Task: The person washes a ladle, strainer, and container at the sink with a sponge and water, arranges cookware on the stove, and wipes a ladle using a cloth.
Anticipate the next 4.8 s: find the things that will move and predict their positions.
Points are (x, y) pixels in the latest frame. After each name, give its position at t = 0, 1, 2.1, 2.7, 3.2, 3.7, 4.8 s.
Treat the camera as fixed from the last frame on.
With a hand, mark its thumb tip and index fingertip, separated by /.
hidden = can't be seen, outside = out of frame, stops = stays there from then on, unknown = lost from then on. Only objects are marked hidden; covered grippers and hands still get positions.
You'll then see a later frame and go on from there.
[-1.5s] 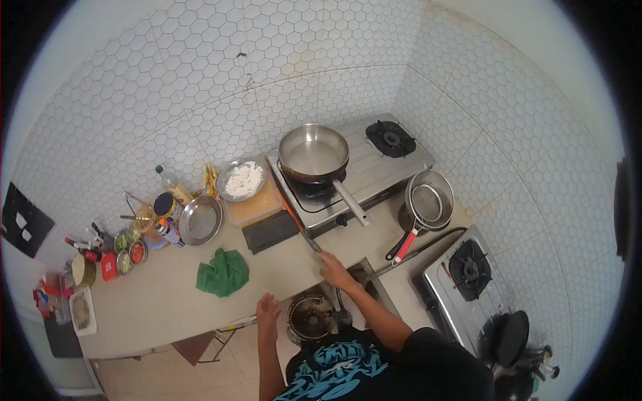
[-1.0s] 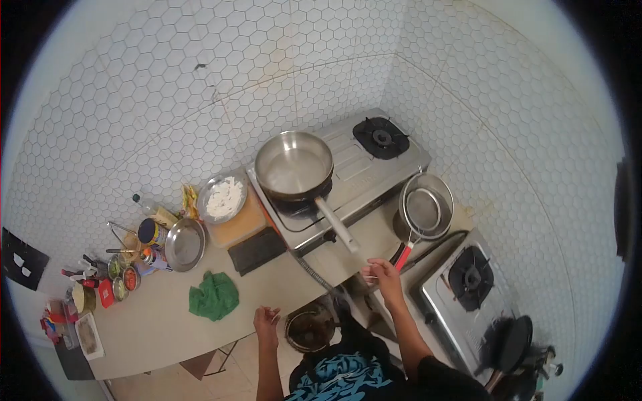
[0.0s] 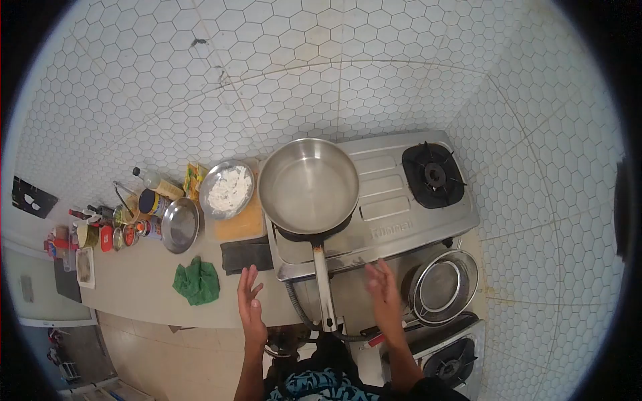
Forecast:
left hand: (255, 300)/(247, 270) (247, 309)/(253, 291) (242, 324)/(251, 303) (231, 341)/(238, 319) (225, 351)/(237, 334) (242, 375)/(252, 365) outside
right hand: (374, 282)/(376, 265) (326, 317)/(319, 316) (330, 315)/(323, 315) (333, 317)/(325, 319) (342, 328)/(331, 328) (307, 396)/(306, 394) outside

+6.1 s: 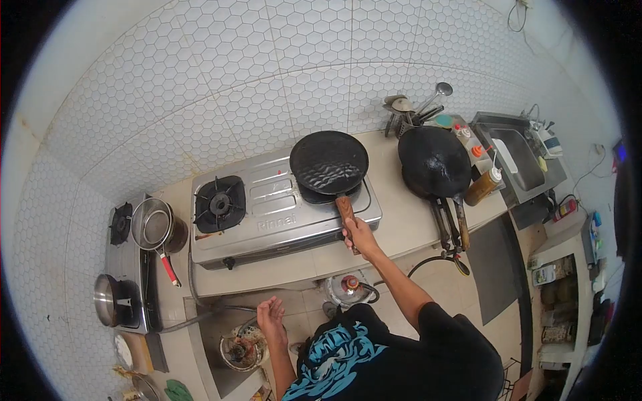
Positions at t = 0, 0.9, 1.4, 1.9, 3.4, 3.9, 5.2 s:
stainless steel frying pan: (108, 300) (108, 300) (108, 300) (108, 300) (108, 300) (107, 304) (168, 197)
left hand: (265, 304)/(269, 304) (266, 308)/(270, 307) (268, 309)/(271, 308) (260, 314)/(263, 313) outside (183, 399)/(185, 396) (176, 340)/(182, 338)
right hand: (348, 219)/(346, 227) (348, 221)/(345, 229) (348, 221)/(345, 229) (349, 218)/(354, 213) (114, 297)/(123, 296) (121, 316)/(126, 319) (186, 270)/(192, 271)

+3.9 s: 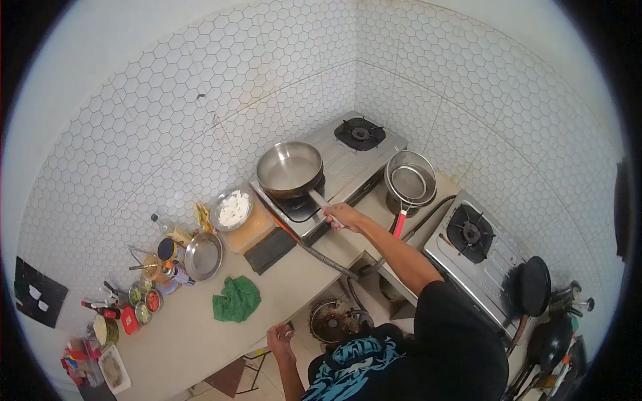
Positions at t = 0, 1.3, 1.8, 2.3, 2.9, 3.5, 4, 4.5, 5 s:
stainless steel frying pan: (290, 169) (492, 206) (489, 220) (489, 221) (485, 230) stops
metal strainer with red handle: (410, 178) (410, 178) (410, 178) (410, 178) (410, 178) (412, 180) (429, 155) (425, 167) (417, 180)
left hand: (273, 328)/(277, 327) (356, 289)/(359, 291) (358, 292)/(361, 294) (361, 289)/(363, 291) (351, 301)/(352, 296) (326, 314)/(327, 310) (324, 308)/(325, 304) (334, 306)/(336, 302) (326, 306)/(327, 303)
right hand: (323, 209)/(326, 218) (474, 274)/(473, 279) (466, 276)/(465, 280) (466, 270)/(463, 275) (449, 285)/(440, 282) (397, 225)/(402, 227) (419, 221)/(423, 221) (416, 226)/(420, 227) (414, 227)/(417, 229)

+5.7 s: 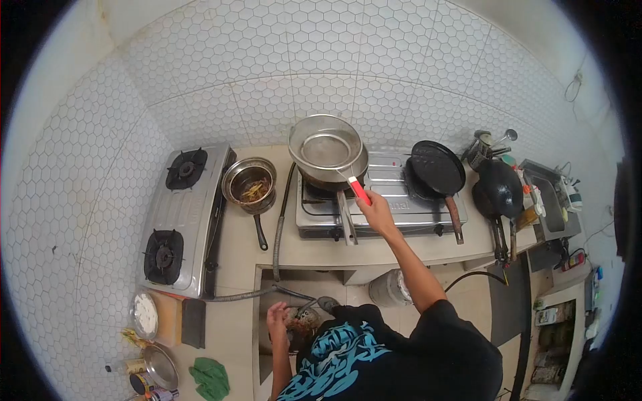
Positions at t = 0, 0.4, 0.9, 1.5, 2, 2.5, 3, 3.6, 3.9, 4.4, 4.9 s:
metal strainer with red handle: (325, 143) (331, 150) (331, 153) stops
left hand: (279, 308)/(281, 304) (282, 310)/(283, 306) (281, 307)/(281, 304) (280, 310)/(285, 309) (284, 312)/(288, 310) (275, 292)/(282, 295) (333, 374)/(331, 355) (504, 338)/(501, 305) (529, 312)/(524, 296) (571, 287)/(569, 285) (560, 214)/(563, 205)
right hand: (358, 200)/(359, 196) (359, 198)/(362, 198) (359, 201)/(362, 199) (371, 190)/(372, 192) (361, 201)/(361, 208) (378, 196)/(376, 199) (424, 248)/(415, 246) (523, 330)/(518, 300) (551, 320)/(549, 296) (574, 275)/(572, 267) (574, 225)/(569, 209)

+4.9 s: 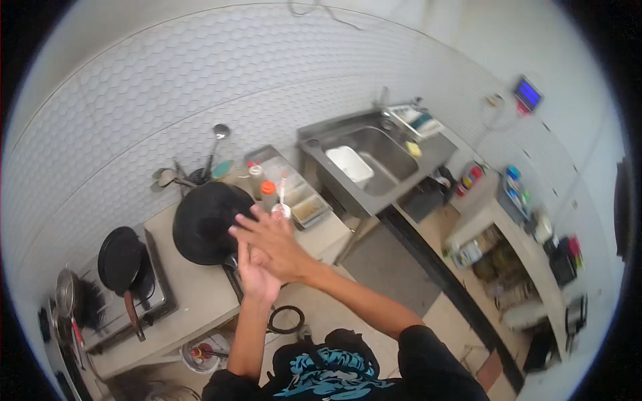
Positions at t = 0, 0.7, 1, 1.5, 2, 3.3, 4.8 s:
steel ladle: (215, 148) (215, 148) (216, 145) (212, 139) (215, 103) outside hidden
left hand: (225, 250)/(235, 222) (240, 205)/(244, 205) (242, 256)/(242, 256) (240, 276)/(240, 274) (249, 252)/(232, 254) outside unknown
right hand: (252, 265)/(239, 228) (250, 141)/(252, 143) (231, 134)/(236, 135) (225, 124)/(226, 123) (247, 76)/(238, 76) outside unknown

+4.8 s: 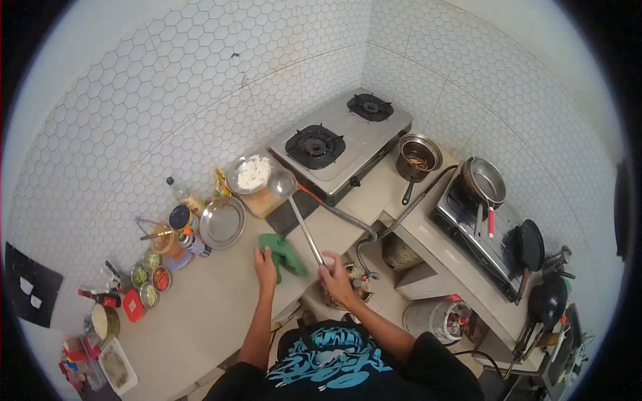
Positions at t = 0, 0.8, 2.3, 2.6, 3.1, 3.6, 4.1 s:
steel ladle: (301, 220) (287, 190) (304, 253) (316, 256) (324, 258) (326, 246) (330, 252)
green cloth: (282, 255) (301, 246) (310, 252) (311, 253) (315, 257) (311, 252) (302, 236)
left hand: (269, 249)/(270, 249) (283, 231)/(286, 226) (290, 223)/(294, 225) (297, 233)/(302, 232) (298, 235)/(298, 241) (294, 228)/(300, 231) (290, 213)/(305, 210)
right hand: (322, 268)/(325, 256) (316, 230)/(324, 232) (336, 287)/(344, 289) (348, 294)/(356, 295) (350, 298)/(358, 297) (352, 291)/(358, 285) (366, 291)/(371, 282)

